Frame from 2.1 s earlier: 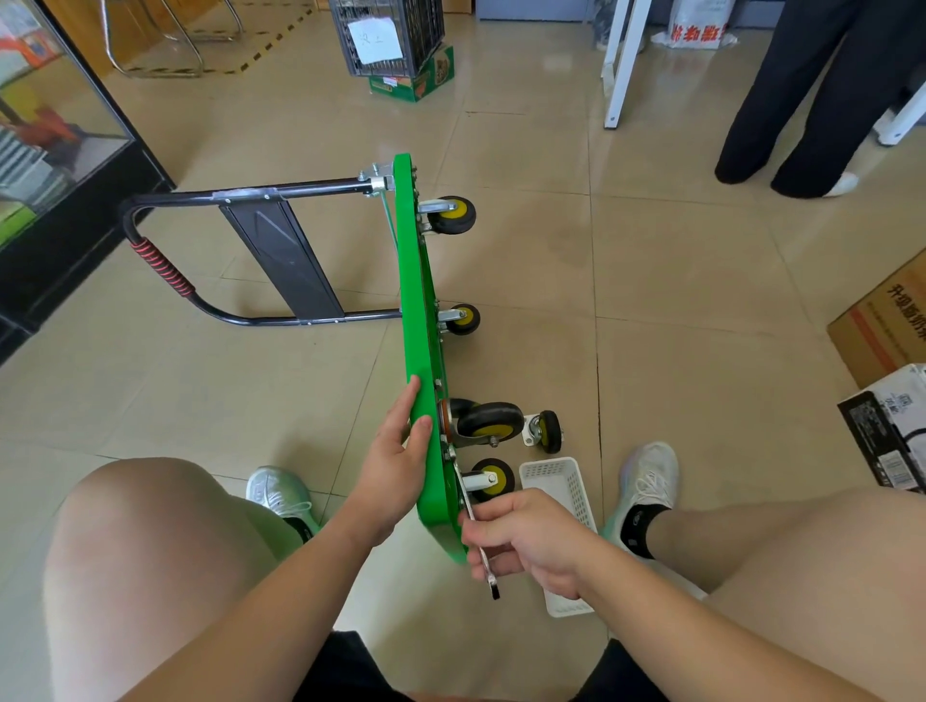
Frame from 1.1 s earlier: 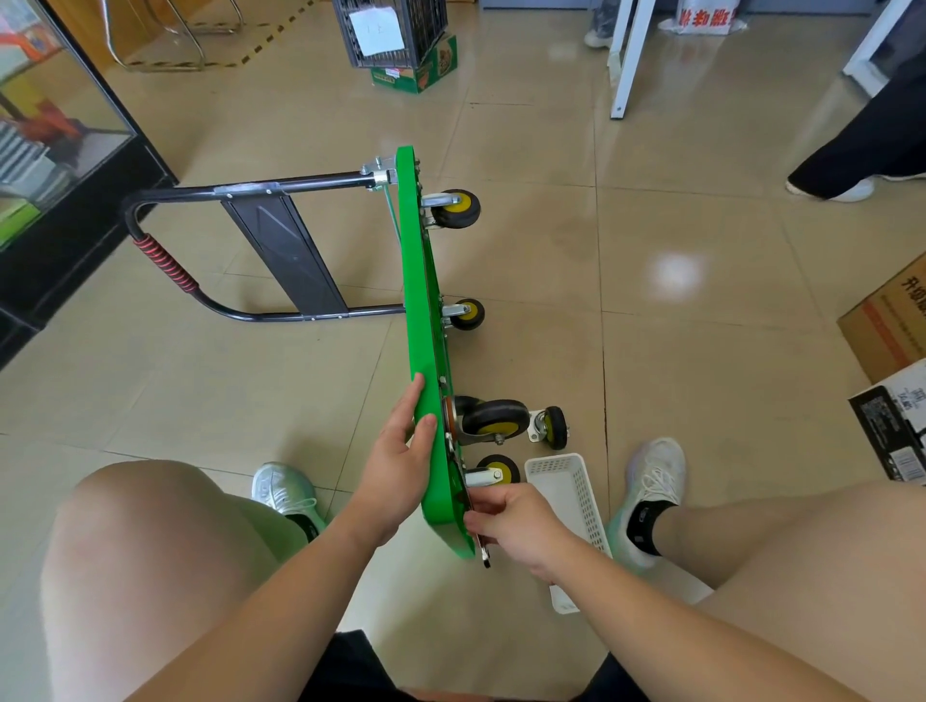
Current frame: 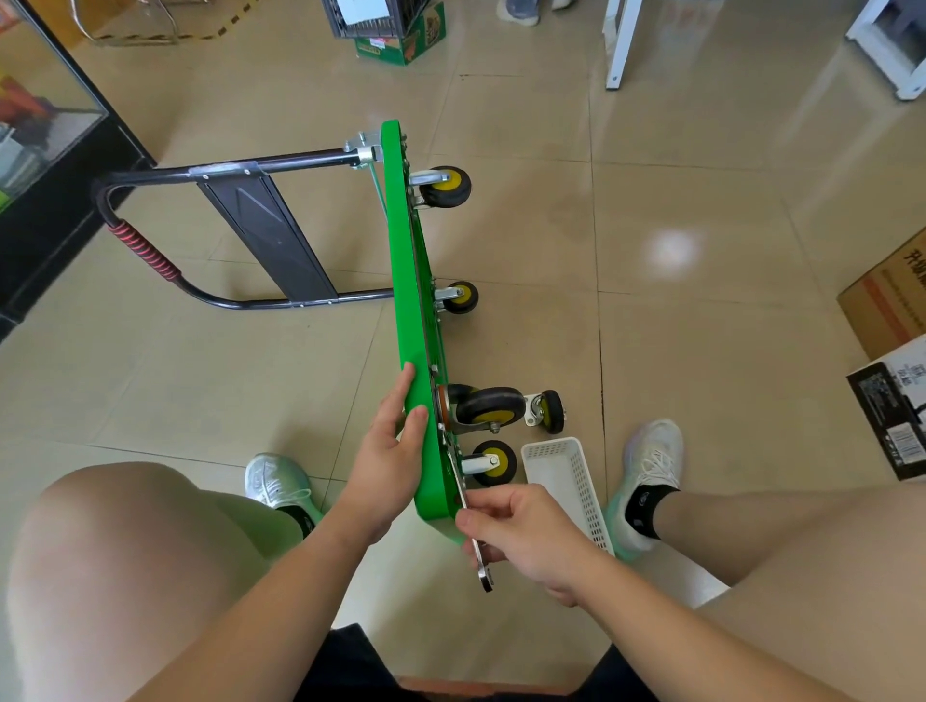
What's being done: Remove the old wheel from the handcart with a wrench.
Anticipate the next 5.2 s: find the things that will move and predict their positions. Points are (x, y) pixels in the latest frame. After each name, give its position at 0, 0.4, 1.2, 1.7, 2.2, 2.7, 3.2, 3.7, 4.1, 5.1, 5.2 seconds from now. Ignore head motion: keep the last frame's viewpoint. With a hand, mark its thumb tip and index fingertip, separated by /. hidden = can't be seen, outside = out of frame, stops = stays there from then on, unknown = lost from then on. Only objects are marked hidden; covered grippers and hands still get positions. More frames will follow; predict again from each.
silver combination wrench: (469, 518) (460, 517) (466, 511) (481, 537) (491, 514) (476, 499) (459, 493) (472, 514) (478, 523) (468, 515) (470, 515)
right hand: (454, 515)/(441, 501) (444, 511)/(442, 480) (455, 511)/(449, 464) (468, 542)/(463, 497) (480, 514)/(474, 495) (460, 481)/(449, 484) (443, 477)/(432, 483) (456, 518)/(445, 472) (467, 528)/(455, 490) (458, 511)/(447, 475) (459, 513)/(449, 475)

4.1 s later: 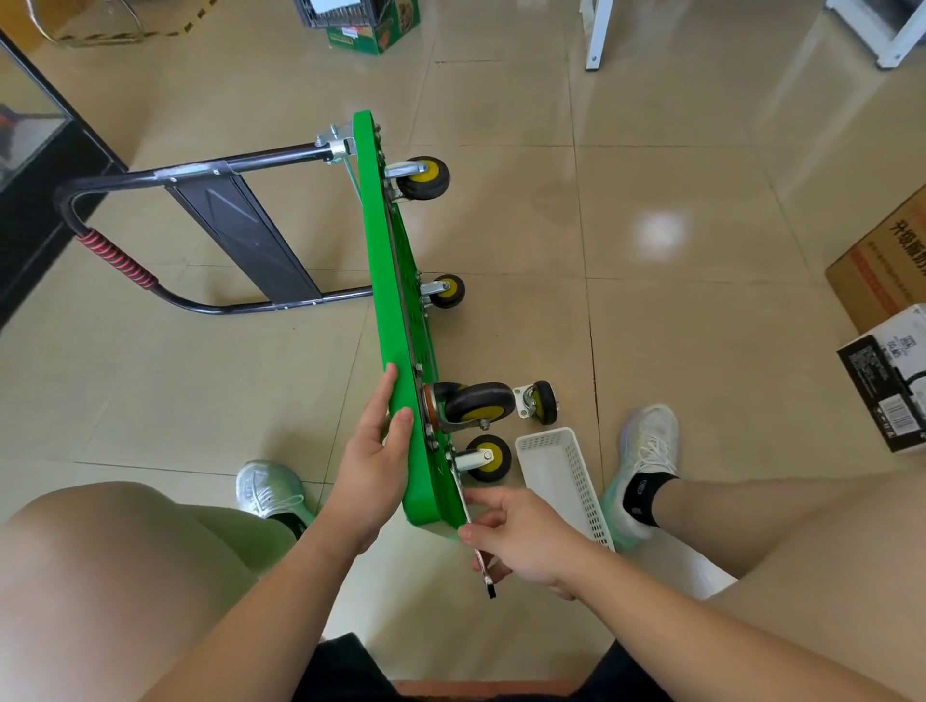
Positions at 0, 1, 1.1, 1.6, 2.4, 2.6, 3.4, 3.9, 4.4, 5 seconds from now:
silver combination wrench: (470, 524) (460, 516) (462, 516) (458, 512) (459, 516) (459, 515) (455, 504) (470, 529) (457, 508) (453, 509)
right hand: (458, 530)/(445, 491) (449, 513)/(436, 476) (450, 515)/(439, 477) (452, 514)/(445, 471) (454, 544)/(442, 477) (455, 539)/(444, 476) (460, 528)/(446, 473) (466, 552)/(445, 503) (445, 518)/(427, 510) (441, 521)/(422, 499)

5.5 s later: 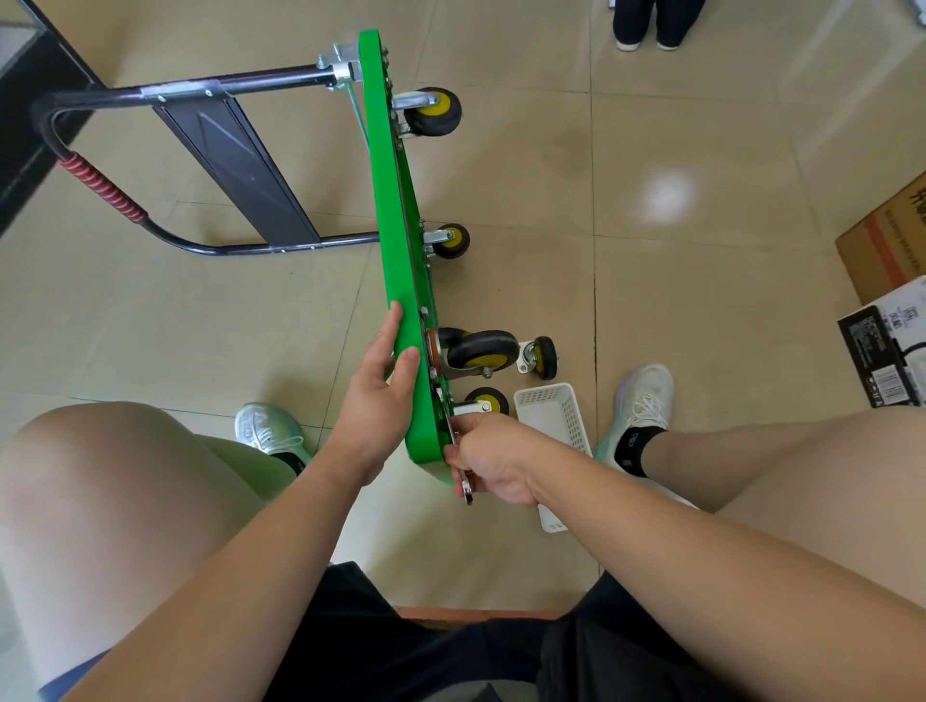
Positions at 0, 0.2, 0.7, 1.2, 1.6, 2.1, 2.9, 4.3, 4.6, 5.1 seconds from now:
silver combination wrench: (456, 446) (456, 447) (464, 453) (459, 461) (459, 454) (451, 432) (470, 455) (470, 448) (476, 463) (459, 449)
right hand: (444, 456)/(427, 441) (445, 455)/(422, 439) (456, 464)/(441, 415) (448, 467)/(438, 421) (455, 463)/(443, 416) (459, 453)/(444, 426) (463, 460)/(451, 451) (469, 463)/(453, 439) (468, 468)/(451, 450) (449, 449)/(438, 442)

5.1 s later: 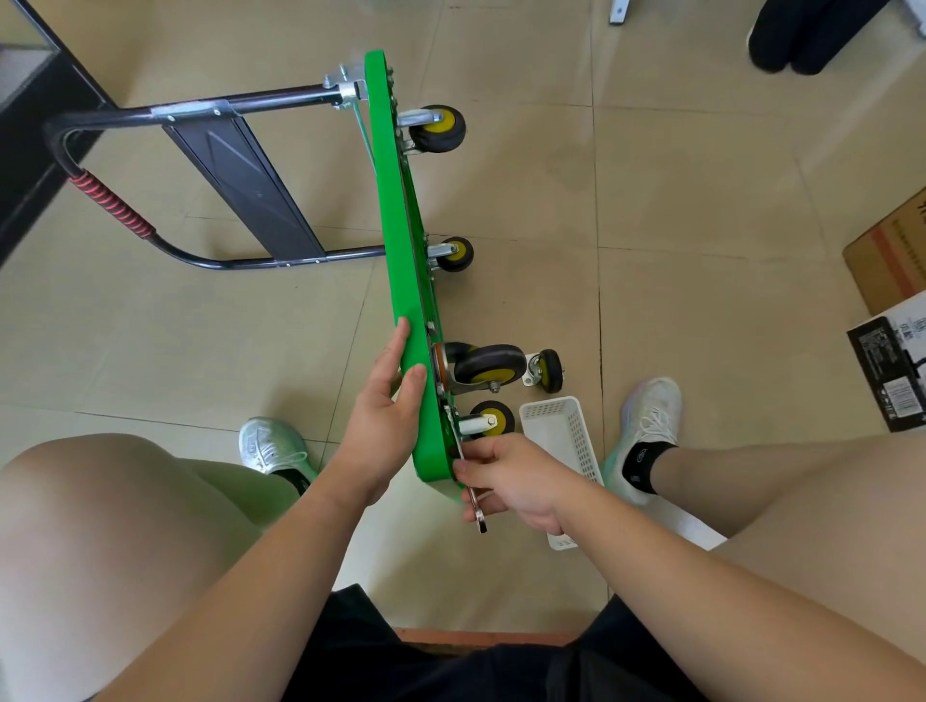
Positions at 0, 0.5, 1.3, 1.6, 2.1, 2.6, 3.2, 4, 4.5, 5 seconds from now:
silver combination wrench: (464, 469) (461, 449) (467, 463) (470, 472) (489, 485) (467, 468) (465, 442) (473, 481) (464, 466) (472, 446)
right hand: (455, 469)/(443, 461) (460, 471)/(449, 444) (458, 465)/(449, 460) (461, 478)/(451, 453) (483, 498)/(470, 481) (456, 472)/(449, 469) (465, 467)/(459, 441) (462, 484)/(455, 482) (458, 479)/(453, 456) (472, 466)/(461, 443)

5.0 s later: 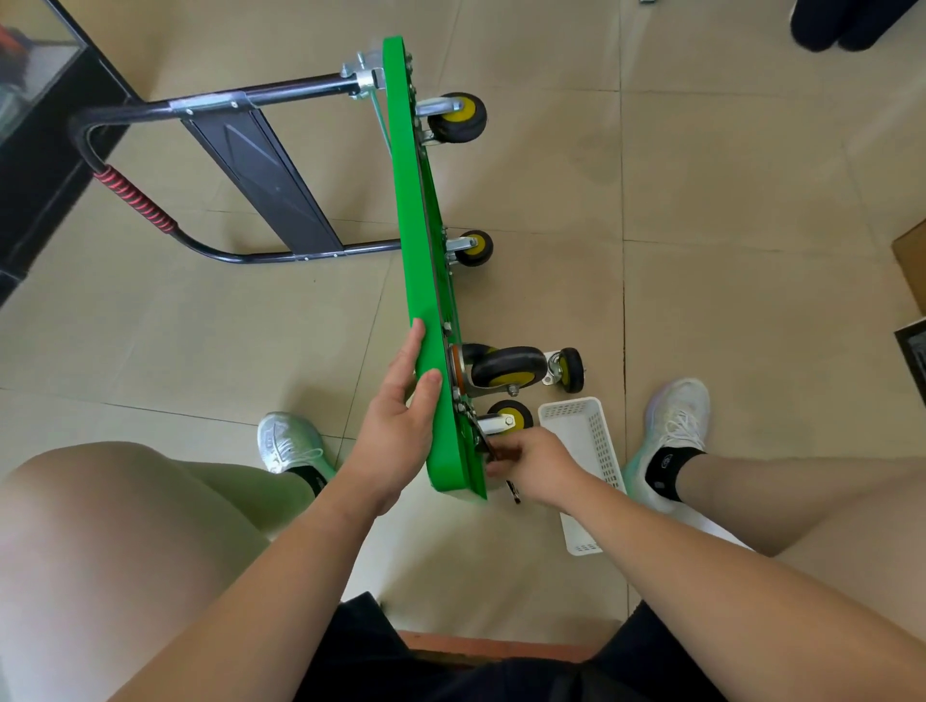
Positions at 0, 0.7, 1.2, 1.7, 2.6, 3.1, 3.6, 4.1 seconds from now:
silver combination wrench: (489, 450) (495, 492) (487, 468) (507, 484) (478, 449) (499, 492) (486, 467) (505, 495)
right hand: (489, 472)/(477, 447) (484, 492)/(474, 487) (479, 479)/(474, 456) (502, 493)/(488, 470) (476, 465)/(470, 444) (489, 494)/(481, 490) (478, 478)/(475, 459) (495, 494)/(478, 483)

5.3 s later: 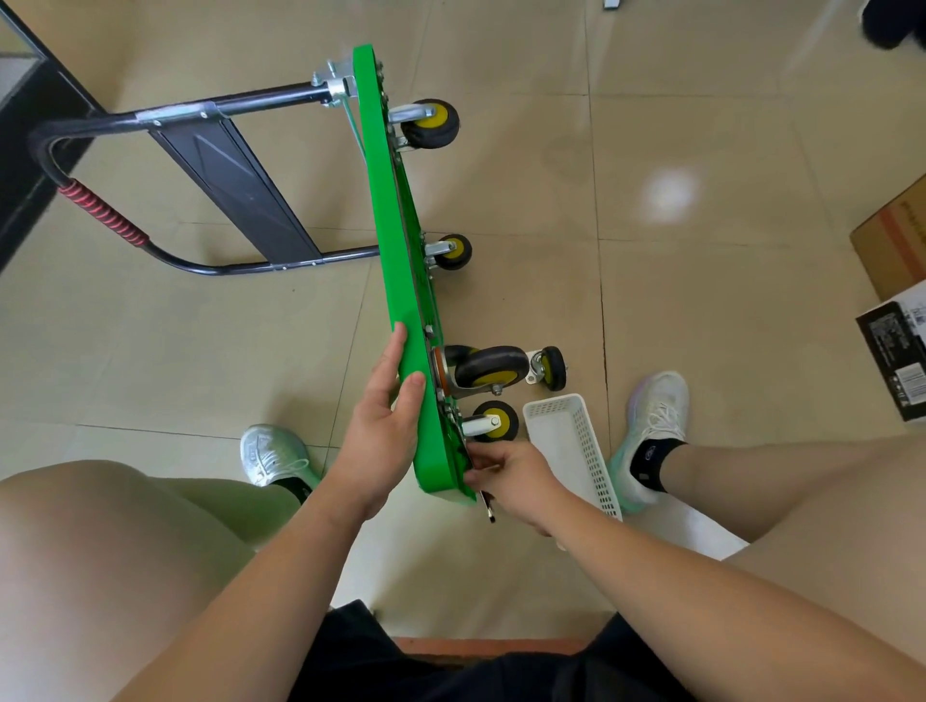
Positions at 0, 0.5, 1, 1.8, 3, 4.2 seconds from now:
silver combination wrench: (472, 465) (475, 494) (473, 465) (479, 486) stops
right hand: (467, 479)/(461, 448) (463, 488)/(457, 475) (466, 476)/(462, 451) (464, 482)/(462, 476) (461, 476)/(459, 470) (461, 473)/(458, 468)

